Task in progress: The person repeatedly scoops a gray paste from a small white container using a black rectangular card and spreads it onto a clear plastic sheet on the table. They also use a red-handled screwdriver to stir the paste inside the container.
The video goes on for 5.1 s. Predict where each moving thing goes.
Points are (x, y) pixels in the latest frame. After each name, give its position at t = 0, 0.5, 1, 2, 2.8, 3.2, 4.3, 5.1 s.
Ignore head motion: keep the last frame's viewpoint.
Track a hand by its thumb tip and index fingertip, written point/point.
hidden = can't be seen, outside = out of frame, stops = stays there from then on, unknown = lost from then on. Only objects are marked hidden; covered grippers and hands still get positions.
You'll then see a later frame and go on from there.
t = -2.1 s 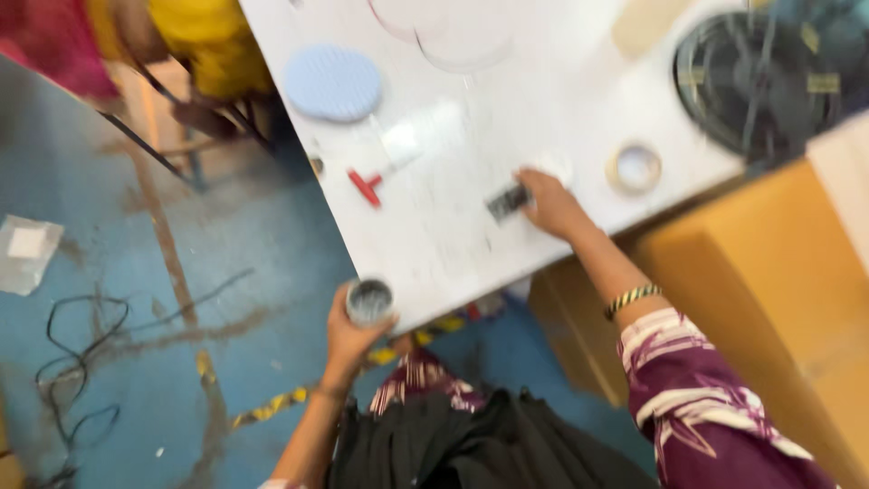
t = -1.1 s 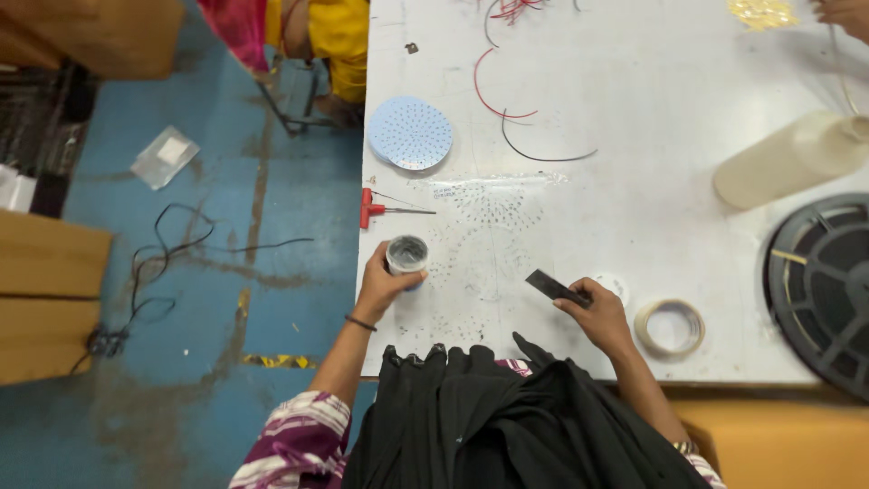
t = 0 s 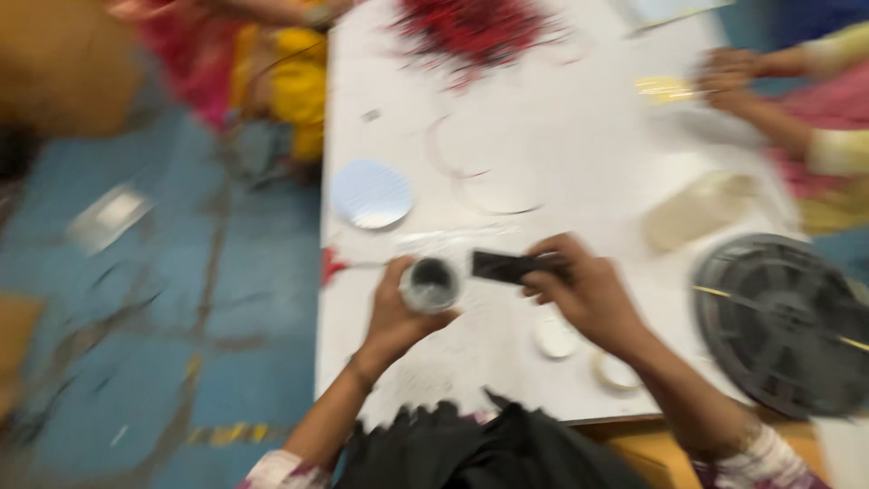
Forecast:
small white jar of gray paste: (430, 285) (450, 288) (442, 294) (442, 280) (441, 282) (452, 291) (450, 281) (451, 293)
black rectangular card: (513, 268) (543, 260) (526, 270) (502, 270) (477, 275) (460, 289) (462, 277) (465, 293)
left hand: (454, 314)/(421, 265) (466, 319)/(462, 287) (463, 330)/(454, 284) (459, 317)/(446, 255) (459, 318)/(448, 259) (464, 328)/(454, 262) (462, 315)/(450, 258) (464, 295)/(442, 251)
right hand: (529, 274)/(527, 252) (560, 270)/(550, 248) (546, 278)/(535, 256) (531, 275)/(514, 247) (529, 274)/(503, 264) (503, 294)/(483, 284) (497, 282)/(467, 269) (475, 291)/(471, 288)

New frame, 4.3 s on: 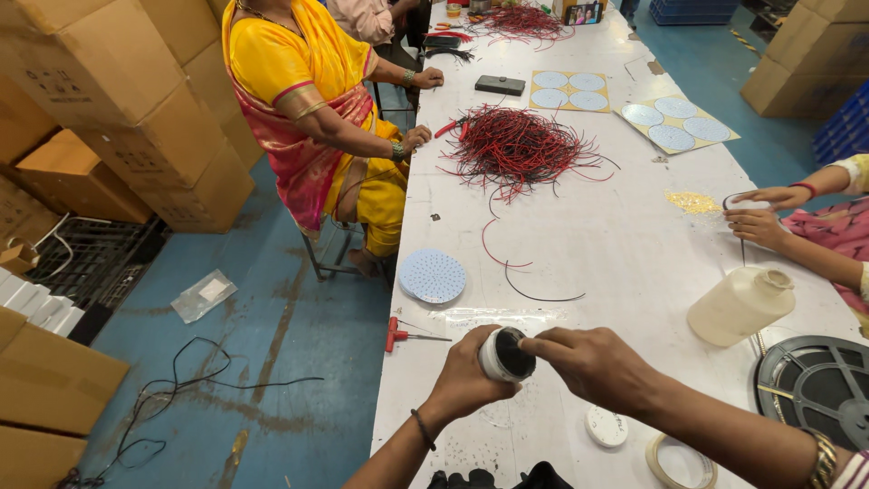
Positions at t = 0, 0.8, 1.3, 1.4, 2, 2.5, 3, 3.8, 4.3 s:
small white jar of gray paste: (506, 355) (503, 376) (510, 385) (511, 396) (514, 408) (514, 408) (513, 412) (514, 420) (520, 416)
black rectangular card: (520, 346) (518, 371) (527, 383) (529, 393) (531, 409) (534, 410) (534, 415) (537, 423) (543, 427)
left hand: (518, 388)/(507, 334) (516, 379)/(495, 334) (511, 412)/(508, 370) (513, 422)/(510, 378) (511, 432)/(511, 387) (510, 430)/(513, 387) (505, 429)/(512, 392) (497, 431)/(511, 392) (501, 424)/(518, 389)
right hand: (552, 356)/(524, 341) (528, 372)/(525, 369) (539, 391)/(537, 377) (540, 397)/(543, 388) (544, 416)/(544, 404) (543, 410)/(536, 395) (538, 415)/(532, 410) stops

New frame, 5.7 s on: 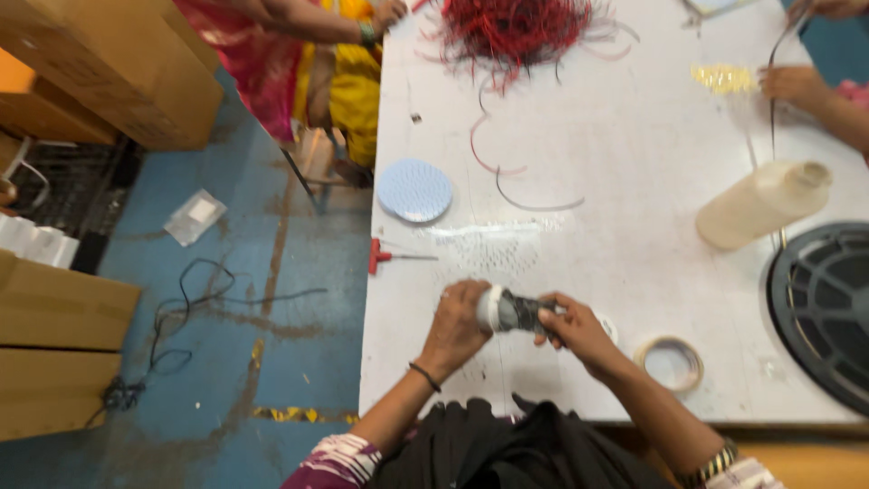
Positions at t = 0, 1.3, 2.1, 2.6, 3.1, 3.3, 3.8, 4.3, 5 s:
small white jar of gray paste: (493, 310) (486, 300) (493, 296) (482, 283) (482, 285) (484, 287) (478, 286) (476, 281) (458, 256)
black rectangular card: (528, 315) (529, 297) (519, 288) (516, 278) (517, 272) (518, 278) (517, 286) (518, 270) (529, 209)
left hand: (490, 327)/(486, 285) (489, 320)/(480, 279) (483, 313)/(485, 276) (481, 306)/(472, 262) (486, 305)/(474, 262) (484, 305)/(477, 265) (481, 305)/(473, 262) (494, 299)/(472, 262) (470, 274)/(445, 241)
right hand: (540, 314)/(532, 309) (543, 289)/(534, 291) (524, 278)/(528, 294) (513, 278)/(522, 284) (516, 271)/(525, 277) (513, 276)/(518, 282) (528, 279)/(532, 288) (531, 264)/(534, 272) (538, 203)/(542, 204)

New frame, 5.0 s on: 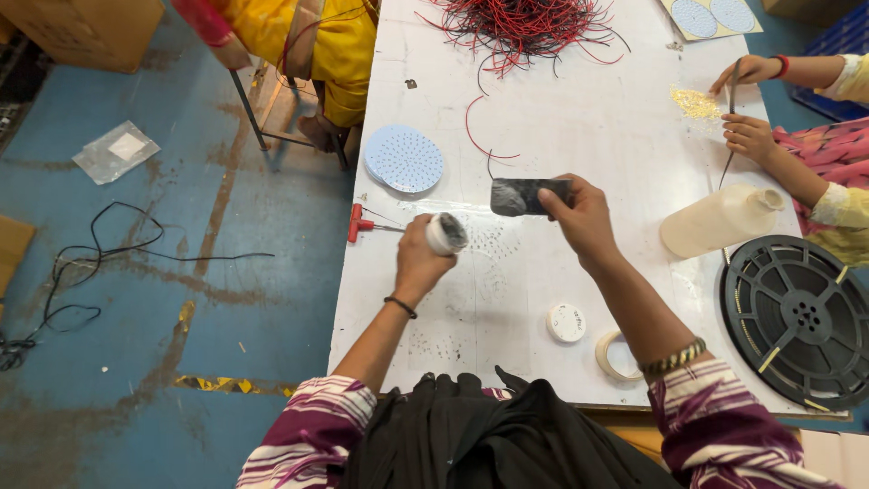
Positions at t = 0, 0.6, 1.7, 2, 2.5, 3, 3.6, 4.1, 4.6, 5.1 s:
small white jar of gray paste: (445, 235) (411, 271) (436, 251) (438, 258) (439, 248) (440, 248) (452, 275) (449, 282) (443, 291) (439, 301)
black rectangular card: (530, 197) (485, 209) (518, 208) (502, 212) (510, 207) (497, 211) (483, 212) (484, 215) (494, 222) (496, 233)
left hand: (455, 254)/(434, 217) (427, 287)/(400, 258) (446, 269)/(427, 237) (447, 277)/(428, 244) (446, 267)/(428, 235) (447, 267)/(430, 236) (458, 296)/(447, 262) (455, 301)/(443, 268) (452, 312)/(437, 278) (451, 321)/(436, 285)
right hand: (540, 192)/(542, 194) (490, 206)/(491, 206) (529, 202)/(526, 204) (513, 207)/(511, 204) (520, 201)/(519, 201) (508, 208)/(507, 202) (497, 210)/(494, 207) (497, 213)/(492, 212) (507, 223)/(504, 219) (512, 231)/(509, 229)

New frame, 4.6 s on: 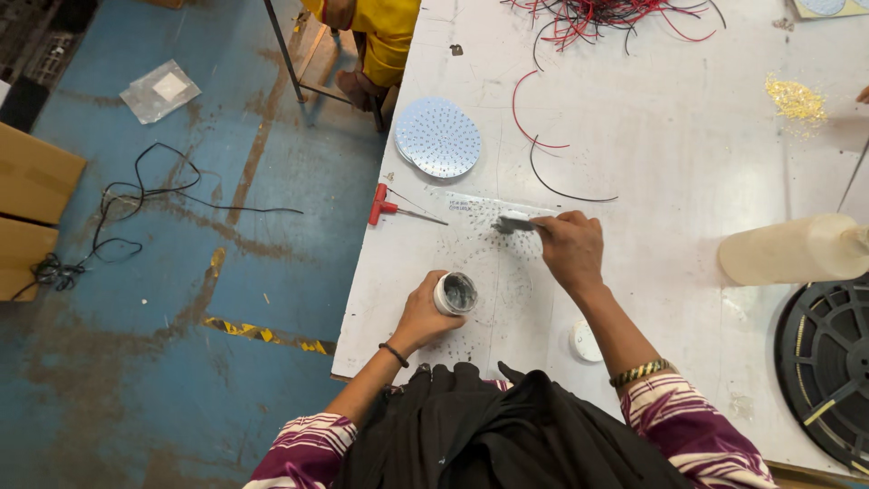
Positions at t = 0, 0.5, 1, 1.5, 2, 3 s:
black rectangular card: (520, 224) (521, 235) (531, 221) (540, 219) (547, 226) (531, 243)
right hand: (535, 226)/(532, 221) (539, 236)/(536, 233) (544, 229)/(541, 223) (554, 221)/(552, 220) (559, 233)/(561, 226) (554, 269)/(539, 252)

